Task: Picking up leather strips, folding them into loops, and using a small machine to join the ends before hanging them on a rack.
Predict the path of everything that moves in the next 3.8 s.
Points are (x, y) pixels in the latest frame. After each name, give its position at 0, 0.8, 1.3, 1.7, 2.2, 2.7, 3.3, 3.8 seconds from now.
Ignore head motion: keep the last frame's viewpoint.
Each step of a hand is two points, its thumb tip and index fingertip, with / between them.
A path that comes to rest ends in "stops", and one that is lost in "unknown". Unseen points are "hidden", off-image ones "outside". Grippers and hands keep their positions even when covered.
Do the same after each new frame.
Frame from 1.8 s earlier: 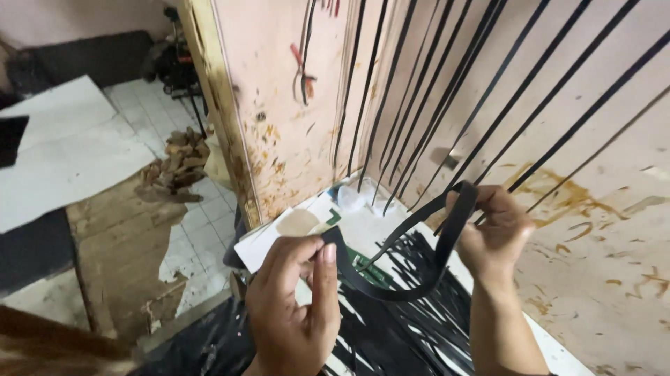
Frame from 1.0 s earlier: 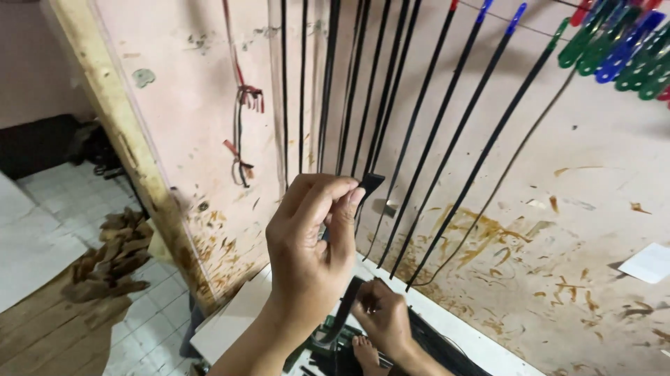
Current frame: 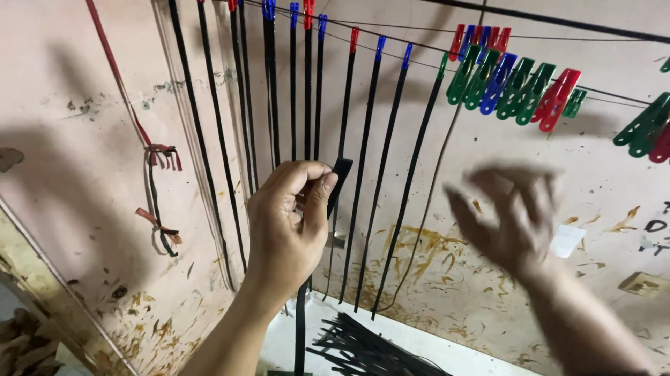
black leather strip: (301, 303) (321, 226) (313, 212) (312, 200) (313, 192) (313, 193) (313, 193) (321, 188)
green clothespin: (462, 76) (365, 37) (348, 35) (342, 28) (341, 37) (336, 41) (336, 42) (330, 37)
left hand: (330, 184)/(331, 180) (331, 136)/(333, 143) (329, 103)/(328, 111) (331, 92)/(330, 97) (331, 82)/(332, 86) (331, 79)/(334, 83) (333, 77)/(336, 79) (317, 154)/(319, 132)
right hand: (447, 186)/(466, 181) (362, 1)/(391, 32) (339, 63)/(344, 6) outside/(361, 21) outside/(362, 34) (334, 0)/(368, 41) (334, 1)/(372, 42) (331, 1)/(355, 39)

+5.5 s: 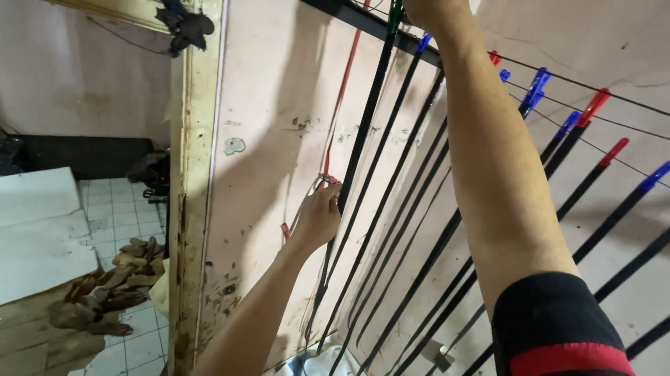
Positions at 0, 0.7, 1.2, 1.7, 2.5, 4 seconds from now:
black leather strip: (347, 188) (334, 172) (334, 198) (334, 198) (334, 198) hidden
left hand: (331, 202)/(341, 190) (325, 199)/(327, 179) (360, 231)/(358, 198) outside/(444, 369) unknown

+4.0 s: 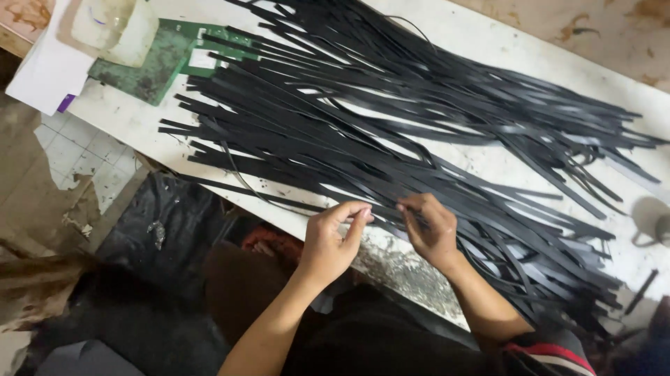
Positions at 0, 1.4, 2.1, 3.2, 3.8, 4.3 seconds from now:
black leather strip: hidden (413, 190) (552, 279) outside outside outside
left hand: (367, 211)/(372, 212) (435, 247)/(433, 246) (543, 275)/(531, 270) outside outside outside
right hand: (399, 206)/(399, 206) (416, 198)/(421, 189) (564, 296)/(576, 286) outside outside outside

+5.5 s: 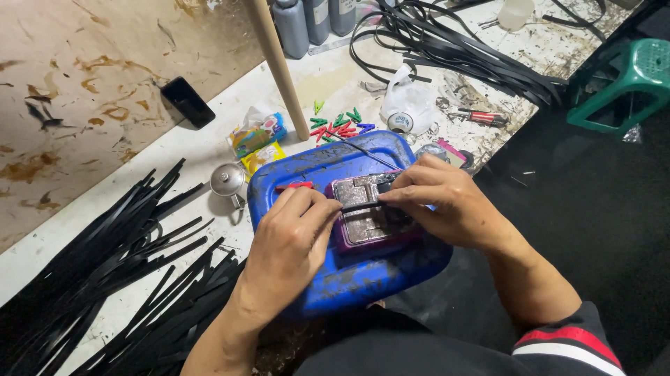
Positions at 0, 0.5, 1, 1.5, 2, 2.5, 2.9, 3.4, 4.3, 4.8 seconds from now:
black leather strip: (360, 208) (359, 209) (391, 199) (378, 202) (359, 206) (394, 195) (395, 195) (398, 198) (406, 201) (409, 200)
left hand: (333, 213)/(339, 209) (338, 215)/(339, 210) (373, 205)/(371, 205) (355, 208)/(357, 204) (338, 209)/(340, 209) (374, 202)/(373, 202) (385, 201)/(386, 203) (382, 207)/(382, 211) (385, 207)/(384, 214) (389, 207)/(388, 215)
right hand: (400, 197)/(380, 200) (398, 198)/(381, 202) (422, 195)/(416, 197) (410, 192)/(404, 199) (390, 194)/(383, 201) (425, 191)/(417, 195) (413, 192)/(406, 199) (420, 191)/(413, 195) (443, 195)/(442, 198) (439, 198)/(436, 200)

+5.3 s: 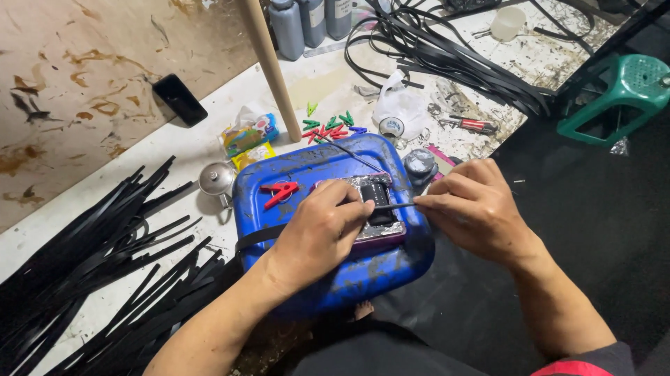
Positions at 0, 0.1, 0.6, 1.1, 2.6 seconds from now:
right hand: (416, 204)/(417, 206) (400, 204)/(401, 208) (396, 205)/(398, 207) (397, 207)/(400, 212) (418, 209)/(421, 213)

